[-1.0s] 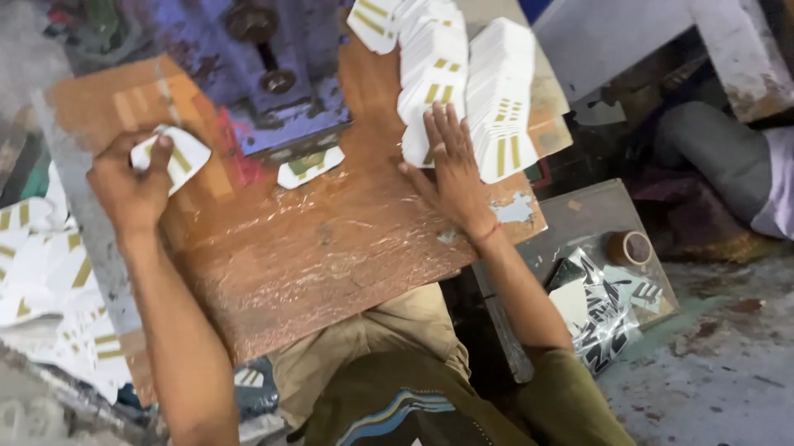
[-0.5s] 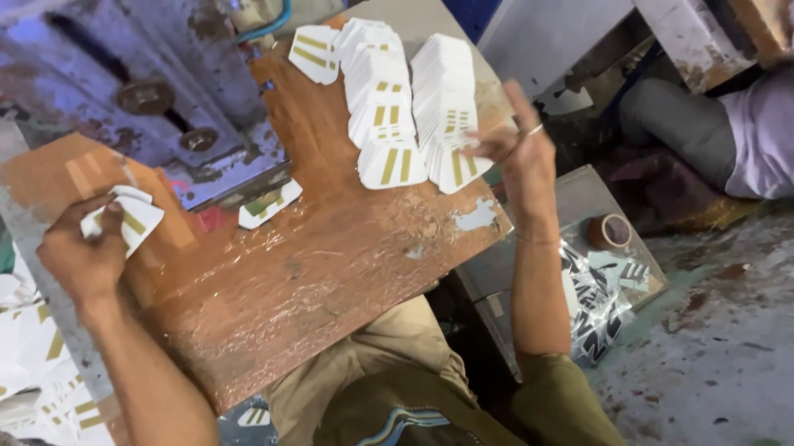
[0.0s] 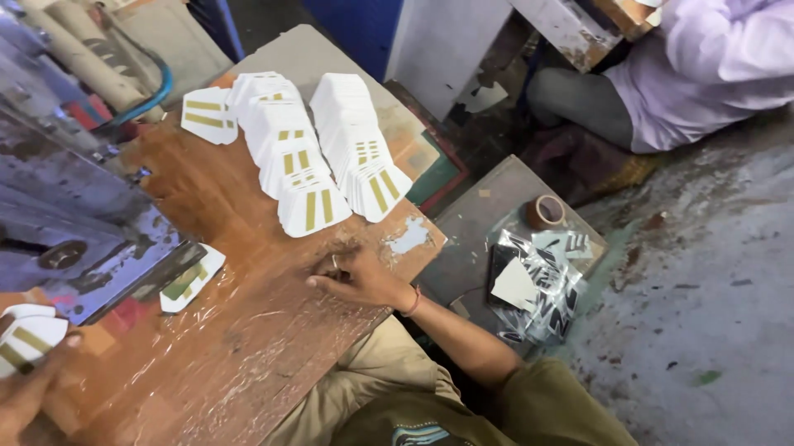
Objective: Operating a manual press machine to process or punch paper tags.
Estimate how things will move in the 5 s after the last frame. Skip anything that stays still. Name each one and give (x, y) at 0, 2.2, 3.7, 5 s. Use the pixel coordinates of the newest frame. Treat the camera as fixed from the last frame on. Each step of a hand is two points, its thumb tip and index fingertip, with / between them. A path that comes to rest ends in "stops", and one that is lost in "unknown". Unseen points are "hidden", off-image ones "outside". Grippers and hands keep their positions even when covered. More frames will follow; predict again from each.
white tag with gold stripes: (191, 279) (191, 279) (94, 309) outside
white tag with gold stripes: (314, 208) (314, 208) (190, 264) (164, 295)
white tag with gold stripes: hidden hidden (262, 231) (220, 310)
right hand: (313, 286)/(316, 279) (314, 277)/(301, 271) (224, 348)/(202, 286) (258, 360)/(236, 318)

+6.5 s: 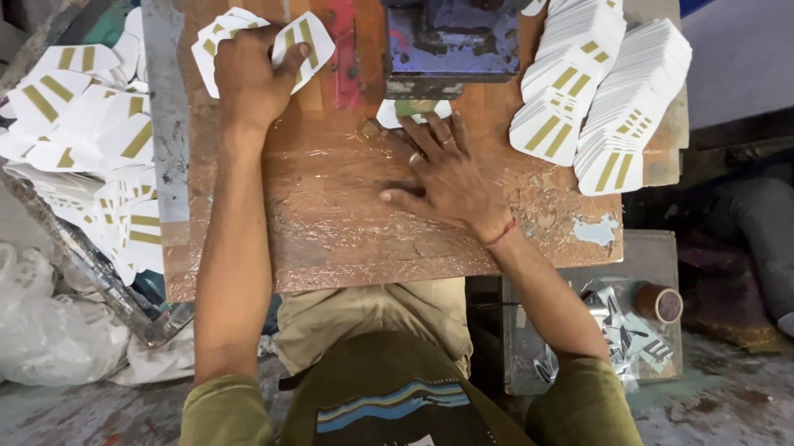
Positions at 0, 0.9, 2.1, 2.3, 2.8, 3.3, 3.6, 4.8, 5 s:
white tag with gold stripes: (303, 47) (268, 50) (224, 57) hidden hidden hidden hidden hidden hidden
white tag with gold stripes: (413, 111) (418, 117) (312, 46) (300, 44) (268, 46) (238, 56) (238, 56) hidden hidden
white tag with gold stripes: (545, 134) (547, 139) (407, 119) (407, 115) (407, 115) (407, 115) (309, 43) (236, 45) (236, 45)
white tag with gold stripes: hidden hidden (538, 140) (538, 140) (463, 173) (450, 150) (415, 116) (409, 120) (409, 120)
white tag with gold stripes: hidden hidden hidden hidden (540, 139) (540, 139) (540, 139) (431, 176) (427, 175)
left hand: (307, 48)/(294, 37) (257, 39)/(246, 26) (308, 60)/(296, 43) (294, 49)/(280, 38) (265, 36)/(236, 11) (397, 139)/(383, 52) (320, 74)/(314, 59) (362, 107)/(344, 30) (392, 142)/(376, 57)
right hand: (380, 198)/(388, 140) (551, 160)/(552, 144) (387, 199)/(391, 141) (443, 195)/(454, 152) (480, 190)/(489, 175) (419, 244)/(434, 179) (396, 198)/(402, 140) (421, 231)/(430, 196) (410, 263)/(416, 201)

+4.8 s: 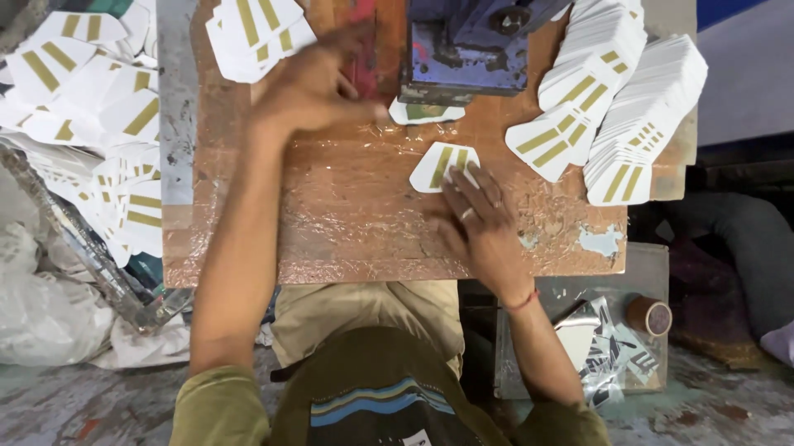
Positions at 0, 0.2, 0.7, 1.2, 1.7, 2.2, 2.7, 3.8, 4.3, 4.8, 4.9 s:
white tag with gold stripes: (427, 111) (427, 111) (324, 24) (322, 25) (324, 39) (297, 32) hidden hidden hidden hidden hidden
white tag with gold stripes: (445, 168) (442, 167) (420, 103) (418, 99) (423, 102) (420, 104) (420, 104) (355, 49) (293, 32) (265, 37) (259, 38)
white tag with gold stripes: (540, 147) (540, 147) (540, 147) (540, 147) (540, 147) (540, 147) (466, 164) (428, 112) (419, 110) stops
white tag with gold stripes: hidden hidden hidden hidden hidden hidden (561, 136) (561, 136) (543, 125) (447, 164) (443, 163)
left hand: (377, 95)/(364, 14) (405, 132)/(394, 43) (331, 49)/(322, 34) (317, 34)/(301, 29) (325, 39)/(315, 15) (280, 24)/(270, 10) unknown
right hand: (430, 224)/(441, 190) (418, 256)/(426, 194) (396, 190)/(398, 133) (390, 191)/(394, 128) (390, 199)/(396, 130) (451, 176)/(470, 129) (489, 185)/(495, 184) (391, 201)/(400, 141) (533, 153)/(546, 126) (442, 208)/(453, 182) (428, 224)/(440, 183)

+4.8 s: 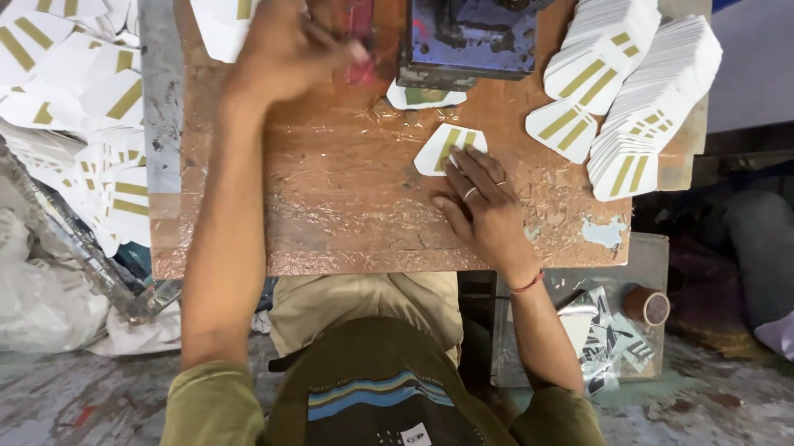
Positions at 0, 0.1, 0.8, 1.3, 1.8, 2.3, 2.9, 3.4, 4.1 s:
white tag with gold stripes: (426, 94) (426, 94) (321, 5) outside (288, 4) (263, 9) hidden hidden hidden
white tag with gold stripes: (449, 151) (445, 150) (426, 85) (422, 92) (422, 92) (384, 40) (304, 1) (299, 0) (262, 4)
white tag with gold stripes: (562, 130) (562, 130) (562, 130) (551, 125) (436, 152) (477, 80) (423, 84) (423, 84) (379, 30)
white tag with gold stripes: hidden hidden hidden hidden (558, 120) (558, 120) (558, 120) (461, 151) (484, 78)
left hand: (369, 75)/(351, 21) (382, 99)/(365, 17) (319, 7)/outside outside (324, 25)/(316, 2) (384, 77)/(383, 29) outside outside (385, 80)/(380, 34)
right hand: (443, 197)/(455, 170) (428, 213)/(441, 171) (392, 180)/(400, 116) (549, 146)/(557, 129) (435, 199)/(443, 170) (426, 168)/(448, 101) (483, 158)/(491, 128) (471, 184)/(474, 169) (426, 168)/(440, 102)

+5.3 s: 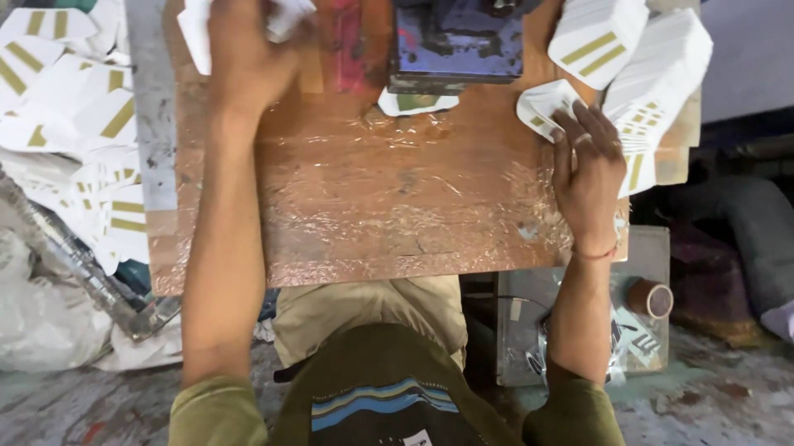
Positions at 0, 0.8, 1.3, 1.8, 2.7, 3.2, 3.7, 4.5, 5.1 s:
white tag with gold stripes: (417, 100) (314, 8) (278, 9) (281, 20) hidden hidden hidden hidden hidden
white tag with gold stripes: (546, 111) (409, 91) (399, 98) (399, 98) (301, 23) (291, 21) hidden hidden hidden
white tag with gold stripes: hidden (525, 114) (525, 114) (443, 155) (407, 92) (410, 99) (410, 99) (325, 30) (323, 3)
white tag with gold stripes: hidden hidden hidden (545, 116) (545, 116) (541, 109) (435, 158) (410, 90) (406, 97)
left hand: (306, 25)/outside (326, 44)/(315, 23) outside (299, 26)/(294, 5) (312, 34)/(295, 14) (282, 16)/outside (355, 84)/(340, 55) (321, 39)/(308, 27) outside
right hand: (551, 137)/(550, 117) (397, 178)/(400, 111) (474, 150)/(490, 110) (449, 201)/(455, 174) (385, 188)/(389, 125) (524, 140)/(538, 123) (432, 211)/(443, 174) (383, 192)/(385, 126) (526, 138)/(542, 118)

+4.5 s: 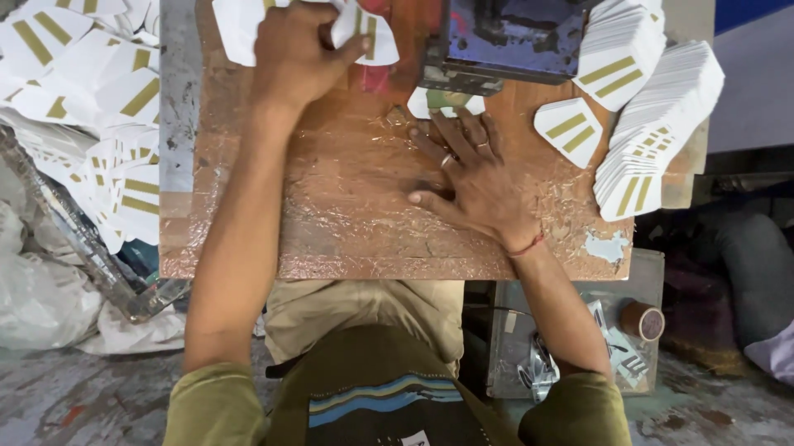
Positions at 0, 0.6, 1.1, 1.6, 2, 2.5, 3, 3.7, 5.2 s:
white tag with gold stripes: (366, 36) (369, 11) (330, 16) (319, 18) hidden hidden hidden hidden hidden
white tag with gold stripes: (445, 102) (440, 107) (440, 107) (415, 76) (370, 25) outside outside outside hidden
white tag with gold stripes: (568, 131) (567, 133) (445, 172) (507, 110) (450, 108) (449, 111) (449, 111) (362, 17) (290, 8)
white tag with gold stripes: hidden hidden (576, 137) (576, 137) (576, 137) (596, 130) (481, 165) (451, 105) (444, 106)
white tag with gold stripes: hidden hidden hidden hidden hidden hidden (578, 131) (578, 131) (475, 164)
left hand: (362, 45)/(350, 32) (342, 2)/outside (346, 26)/(355, 4) (424, 114)/(414, 79) (363, 39)/(350, 28) (317, 11)/(302, 6) (413, 121)/(407, 54) (365, 39)/(359, 31) (409, 118)/(413, 40)
right hand: (409, 197)/(416, 134) (552, 158)/(569, 140) (442, 222)/(449, 188) (444, 187)/(467, 123) (412, 197)/(422, 136) (584, 149)/(596, 135) (443, 232)/(458, 188) (410, 189)/(421, 128) (437, 242)/(456, 191)

